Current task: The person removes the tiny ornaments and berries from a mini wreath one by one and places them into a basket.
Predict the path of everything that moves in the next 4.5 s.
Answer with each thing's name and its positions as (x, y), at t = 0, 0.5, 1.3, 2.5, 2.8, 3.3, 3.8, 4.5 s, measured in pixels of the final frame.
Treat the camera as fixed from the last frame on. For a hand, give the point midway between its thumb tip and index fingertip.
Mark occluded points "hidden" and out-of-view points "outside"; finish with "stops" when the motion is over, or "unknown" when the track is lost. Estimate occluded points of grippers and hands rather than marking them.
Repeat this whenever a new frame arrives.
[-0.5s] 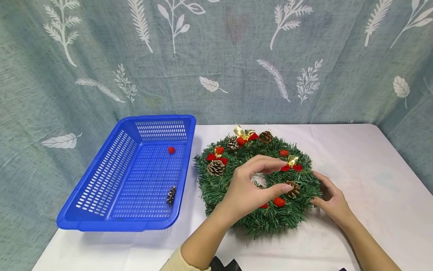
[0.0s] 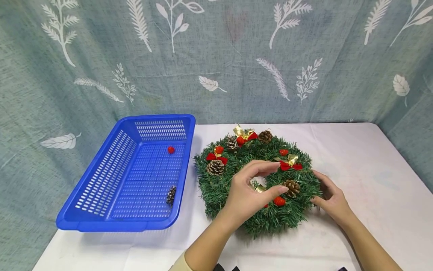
left hand: (275, 177) (276, 182) (278, 185) (277, 199) (277, 201) (276, 203) (276, 203) (276, 196)

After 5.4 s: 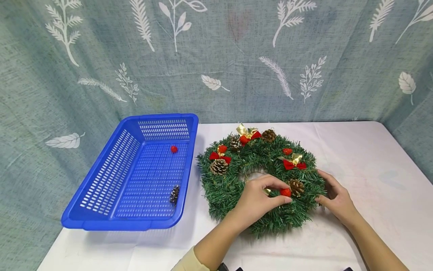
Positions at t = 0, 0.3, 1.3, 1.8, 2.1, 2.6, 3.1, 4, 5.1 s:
small red berry ornament: (286, 193) (284, 189) (268, 176) (254, 166) (247, 162) (243, 161) (234, 168) (209, 165) (171, 140)
left hand: (283, 193) (282, 190) (267, 176) (251, 166) (245, 162) (240, 162) (232, 168) (206, 165) (166, 140)

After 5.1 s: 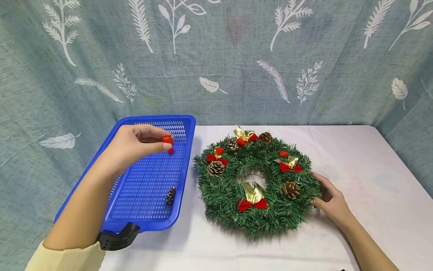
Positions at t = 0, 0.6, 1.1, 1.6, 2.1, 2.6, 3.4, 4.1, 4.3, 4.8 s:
small red berry ornament: (167, 141) (149, 130) (147, 129) (151, 130) (154, 131) (155, 137) (158, 147) stops
left hand: (163, 141) (146, 130) (144, 129) (147, 131) (149, 132) (150, 137) (151, 147) (145, 142) (143, 139) (144, 131)

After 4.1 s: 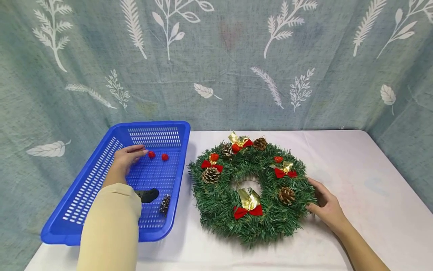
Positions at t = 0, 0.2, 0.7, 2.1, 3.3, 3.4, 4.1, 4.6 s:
left hand: (139, 148) (137, 145) (138, 136) (168, 109) (209, 97) (217, 98) (257, 111) (269, 134)

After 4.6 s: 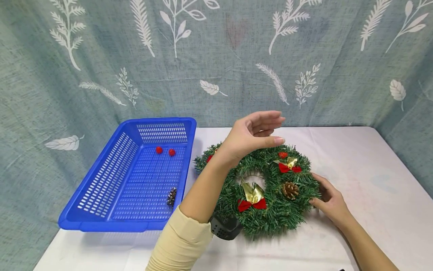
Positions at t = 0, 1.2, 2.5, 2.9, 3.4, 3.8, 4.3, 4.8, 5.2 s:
golden brown pine cone: (290, 190) (290, 190) (290, 190) (290, 191) (289, 190) (287, 186) (285, 181) (279, 177) (275, 176)
left hand: (272, 128) (283, 174) (285, 189) (285, 189) (285, 189) (283, 183) (281, 180) (274, 175) (271, 175)

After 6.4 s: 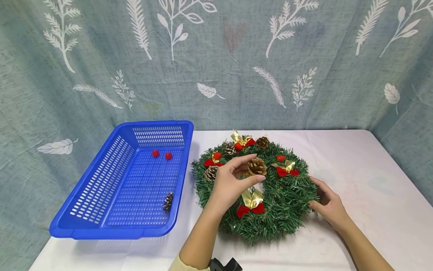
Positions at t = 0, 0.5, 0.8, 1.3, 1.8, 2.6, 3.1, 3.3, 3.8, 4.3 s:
golden brown pine cone: (256, 167) (254, 168) (243, 168) (236, 167) (221, 168) (193, 164) (180, 164) (176, 161) (170, 153) (160, 148)
left hand: (251, 165) (248, 168) (238, 168) (230, 167) (215, 167) (187, 162) (175, 162) (172, 159) (166, 153) (156, 148)

